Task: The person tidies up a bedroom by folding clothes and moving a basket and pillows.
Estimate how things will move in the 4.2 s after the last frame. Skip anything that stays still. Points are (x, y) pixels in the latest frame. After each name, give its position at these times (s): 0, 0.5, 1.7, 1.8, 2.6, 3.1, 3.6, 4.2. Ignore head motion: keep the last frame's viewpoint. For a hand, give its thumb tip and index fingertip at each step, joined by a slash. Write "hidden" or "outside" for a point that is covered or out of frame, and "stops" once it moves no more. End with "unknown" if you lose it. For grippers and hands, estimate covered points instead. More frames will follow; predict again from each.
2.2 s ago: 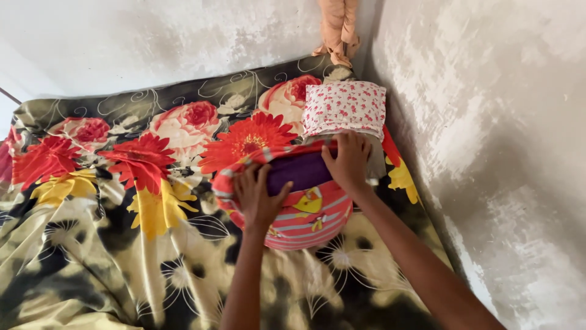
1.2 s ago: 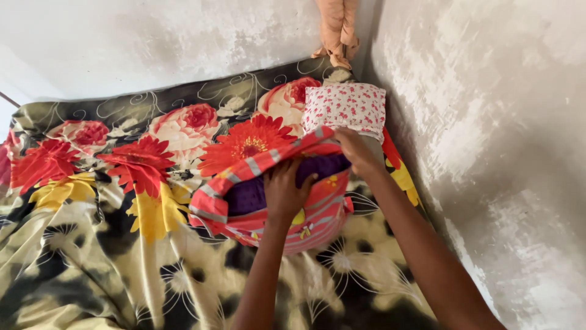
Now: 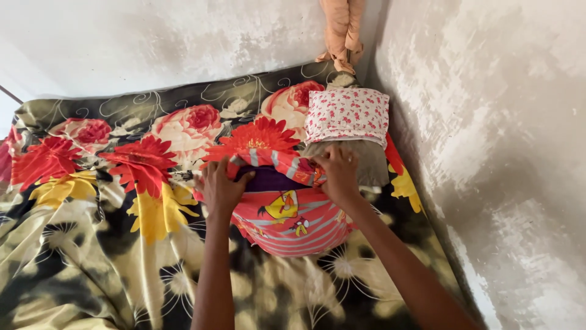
red striped cartoon pillow: (282, 202) (282, 199) (298, 228) (301, 226) (291, 227) (289, 228) (286, 223) (254, 256)
left hand: (252, 173)/(223, 151) (240, 175)/(234, 156) (269, 306)/(269, 295) (271, 308)/(274, 295) (264, 272)/(266, 270) (252, 237)/(235, 245) (246, 230)/(246, 247) (207, 279)/(205, 298)
right hand: (325, 181)/(314, 158) (319, 172)/(311, 163) (333, 291)/(331, 291) (337, 291)/(331, 287) (323, 263)/(328, 267) (312, 225)/(326, 216) (312, 220)/(323, 220) (273, 238)/(283, 226)

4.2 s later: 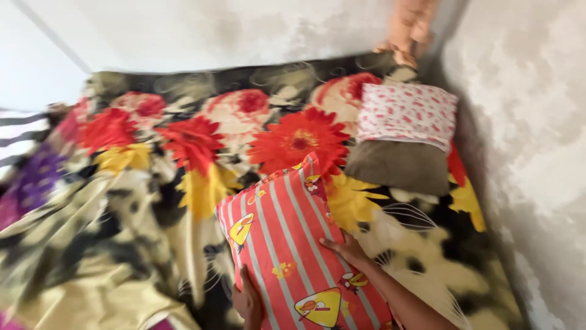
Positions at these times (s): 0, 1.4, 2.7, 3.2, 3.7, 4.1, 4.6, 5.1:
red striped cartoon pillow: (295, 252) outside outside outside outside outside outside outside
left hand: (246, 265)/(238, 281) outside outside outside outside outside outside outside
right hand: (321, 241)/(328, 227) outside outside outside outside outside outside outside

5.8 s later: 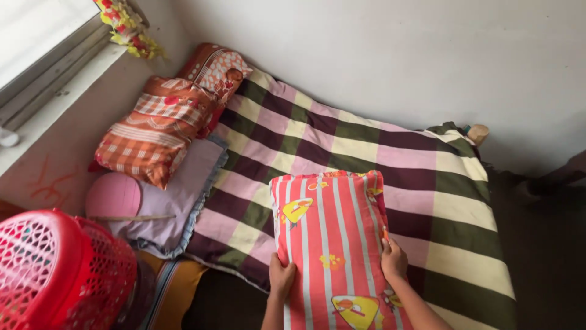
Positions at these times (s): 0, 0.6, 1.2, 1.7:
red striped cartoon pillow: (333, 250) (320, 214) (339, 218) (339, 218)
left hand: (291, 262)/(283, 259) (294, 240)/(288, 219) (331, 255)/(323, 232) (383, 260)/(391, 244)
right hand: (385, 238)/(386, 242) (360, 220)/(358, 218) (383, 269)/(384, 266) (474, 316)/(473, 312)

